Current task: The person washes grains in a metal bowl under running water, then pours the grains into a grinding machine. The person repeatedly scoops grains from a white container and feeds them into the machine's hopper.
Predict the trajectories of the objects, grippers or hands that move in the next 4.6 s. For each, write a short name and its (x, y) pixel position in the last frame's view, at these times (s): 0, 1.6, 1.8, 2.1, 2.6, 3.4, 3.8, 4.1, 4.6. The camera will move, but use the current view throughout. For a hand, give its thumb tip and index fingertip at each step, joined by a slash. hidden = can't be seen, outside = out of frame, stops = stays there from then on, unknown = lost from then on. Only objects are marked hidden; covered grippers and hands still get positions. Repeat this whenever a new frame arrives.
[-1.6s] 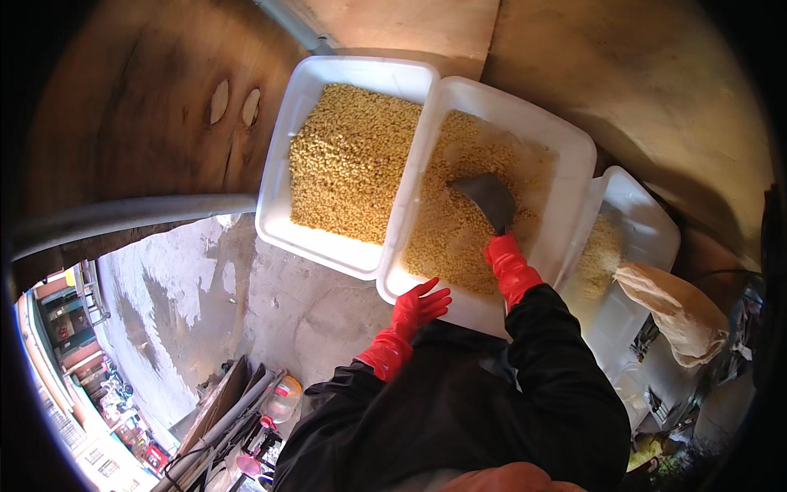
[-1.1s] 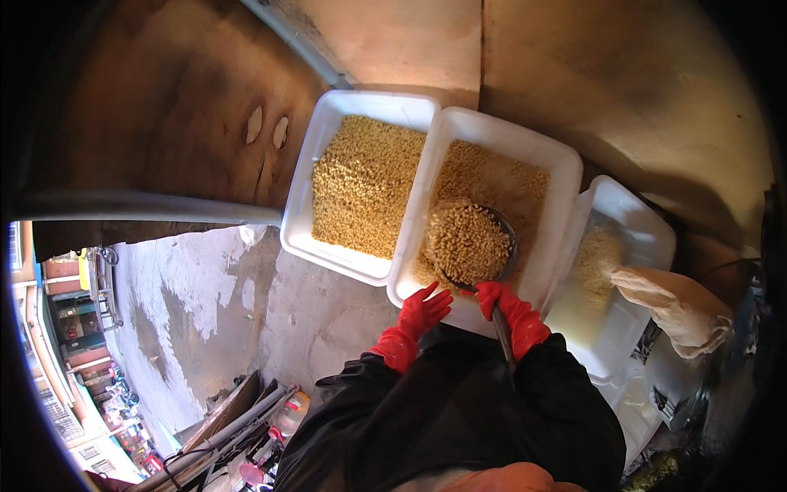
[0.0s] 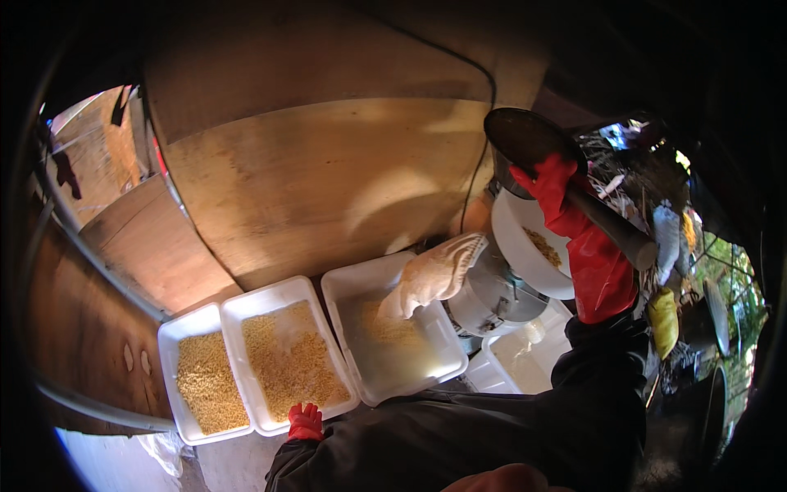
dark metal ladle with long handle: (539, 148) (582, 200) (583, 202) (585, 202) (589, 201) (594, 192) (584, 170) (411, 242) (292, 328)
left hand: (293, 405)/(298, 402) (343, 376)/(339, 367) (326, 371)/(330, 363) (318, 374)/(324, 366) (349, 382)/(345, 371) (350, 389)/(345, 379) (320, 390)/(326, 384) (297, 399)/(303, 395) (279, 413)/(287, 409)
right hand: (549, 163)/(516, 163) (606, 224)/(590, 224) (604, 234)/(579, 235) (607, 230)/(579, 235) (608, 234)/(593, 229) (602, 234)/(598, 239) (595, 227)/(584, 225) (418, 294)/(413, 295) (308, 340)/(314, 338)

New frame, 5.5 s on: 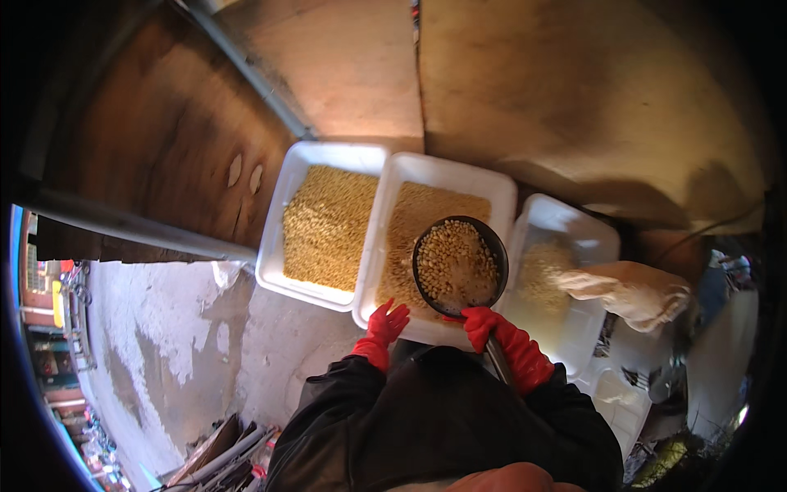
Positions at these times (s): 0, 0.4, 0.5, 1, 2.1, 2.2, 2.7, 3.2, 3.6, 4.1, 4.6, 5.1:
dark metal ladle with long handle: (460, 267) (664, 236) (748, 256) hidden hidden hidden hidden hidden hidden hidden hidden (528, 248)
left hand: (389, 302)/(393, 299) (375, 309)/(381, 306) (383, 306)/(387, 303) (421, 296)/(424, 294) (446, 305)/(447, 304) (442, 307)/(444, 305) (442, 307)/(443, 303) (441, 309)/(440, 304) (440, 311)/(440, 307) (445, 311)/(445, 306) (427, 310)/(432, 308) (397, 311)/(402, 309)
right hand: (468, 308)/(448, 312) (654, 300)/(629, 294) (735, 306)/(720, 285) unknown

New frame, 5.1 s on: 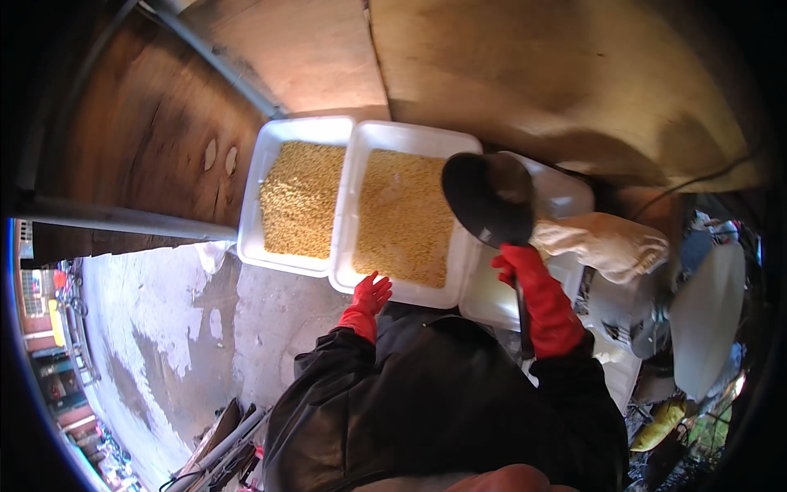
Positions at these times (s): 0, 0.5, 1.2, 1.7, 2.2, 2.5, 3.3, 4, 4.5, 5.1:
dark metal ladle with long handle: (489, 200) (433, 216) (422, 219) (723, 185) (758, 305) (741, 321) (741, 331) (744, 321) (748, 323) (450, 190)
left hand: (372, 273)/(377, 272) (367, 274)/(379, 274) (366, 273)/(373, 270) (355, 278)/(363, 273) (383, 264)/(387, 261) (393, 263)/(396, 260) (395, 265)/(397, 260) (402, 266)/(404, 261) (398, 268)/(401, 264) (360, 267)/(366, 262)
right hand: (509, 244)/(504, 248) (432, 243)/(432, 248) (435, 262)/(417, 266) (720, 242)/(695, 215) unknown

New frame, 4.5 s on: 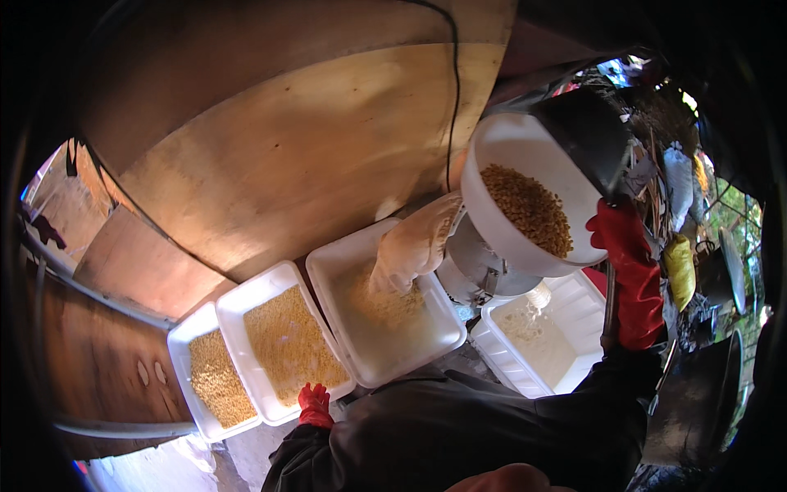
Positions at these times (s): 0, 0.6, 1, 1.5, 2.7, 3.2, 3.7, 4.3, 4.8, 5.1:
dark metal ladle with long handle: (585, 140) (284, 312) (296, 319) (290, 365) (513, 107) (587, 167) (587, 165) (591, 157) (583, 147) (591, 143)
left hand: (303, 386)/(308, 382) (279, 401)/(285, 396) (280, 402)/(291, 397) (281, 403)/(291, 398) (295, 385)/(303, 380) (301, 381)/(307, 377) (301, 384)/(307, 379) (302, 390)/(306, 385) (305, 388)/(310, 383) (306, 389)/(312, 384)
right hand: (602, 199)/(598, 199) (308, 326)/(313, 331) (314, 331)/(319, 334) (313, 380)/(313, 384) (547, 131)/(499, 136) (620, 199)/(591, 187) (625, 206)/(602, 197) (616, 197)/(599, 194) (605, 203)/(599, 205) (610, 200)/(606, 203)

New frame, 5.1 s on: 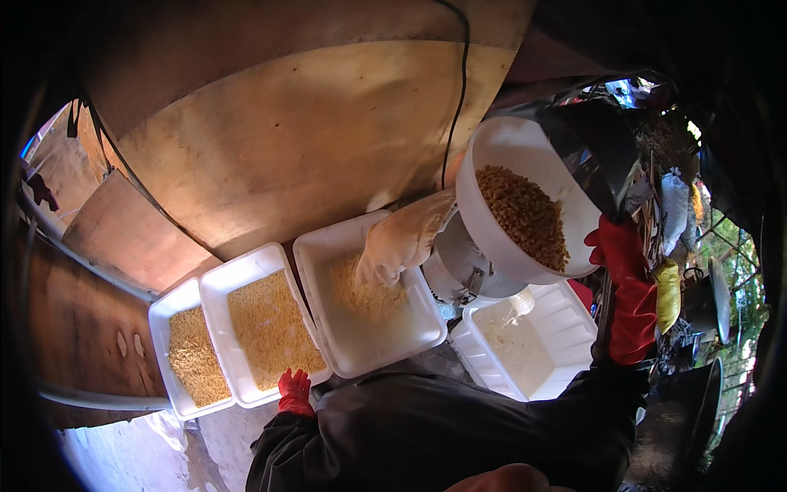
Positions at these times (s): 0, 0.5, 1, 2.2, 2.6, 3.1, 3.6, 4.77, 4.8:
dark metal ladle with long handle: (593, 155) (481, 143) (278, 289) (253, 251) (431, 76) (587, 169) (598, 171) (607, 140) (608, 140)
left hand: (282, 373)/(289, 368) (274, 380)/(278, 376) (254, 385)/(263, 380) (247, 389)/(254, 382) (254, 389)/(260, 382) (263, 377)/(269, 372) (267, 371)/(273, 366) (275, 368)/(278, 363) (275, 368)/(279, 363)
right hand: (605, 213)/(601, 216) (477, 232)/(468, 225) (298, 307)/(302, 312) (279, 290)/(261, 305) (472, 120)/(414, 126) (617, 195)/(590, 184) (623, 209)/(597, 196) (611, 200)/(604, 205) (611, 200)/(604, 205)

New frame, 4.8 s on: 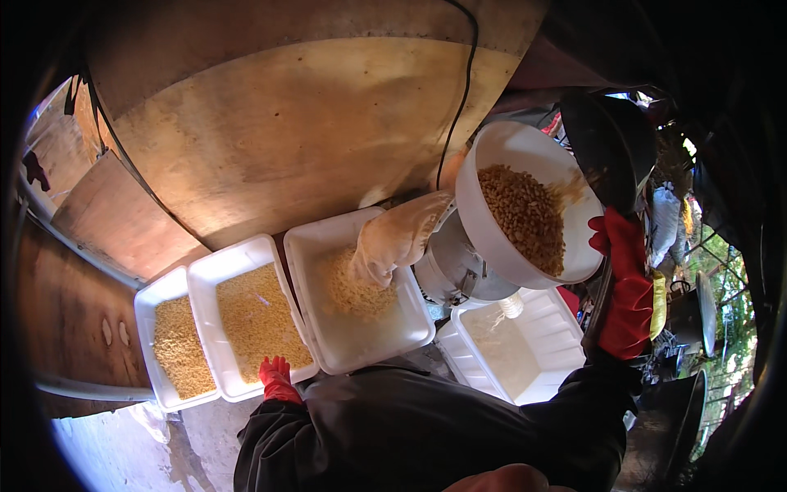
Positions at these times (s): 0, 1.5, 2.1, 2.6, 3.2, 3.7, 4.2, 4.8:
dark metal ladle with long handle: (609, 153) (263, 314) (253, 333) (301, 164) (574, 161) (596, 174) stops
left hand: (261, 362)/(264, 357) (238, 378)/(254, 372) (240, 382)/(251, 375) (245, 382)/(252, 373) (264, 362)/(273, 356) stops
right hand: (608, 210)/(601, 215) (276, 328)/(280, 324) (272, 349)/(277, 357) (336, 208)/(310, 230) (590, 189)/(587, 199) (603, 209)/(601, 219) (600, 201)/(587, 208) (600, 204)/(594, 210)

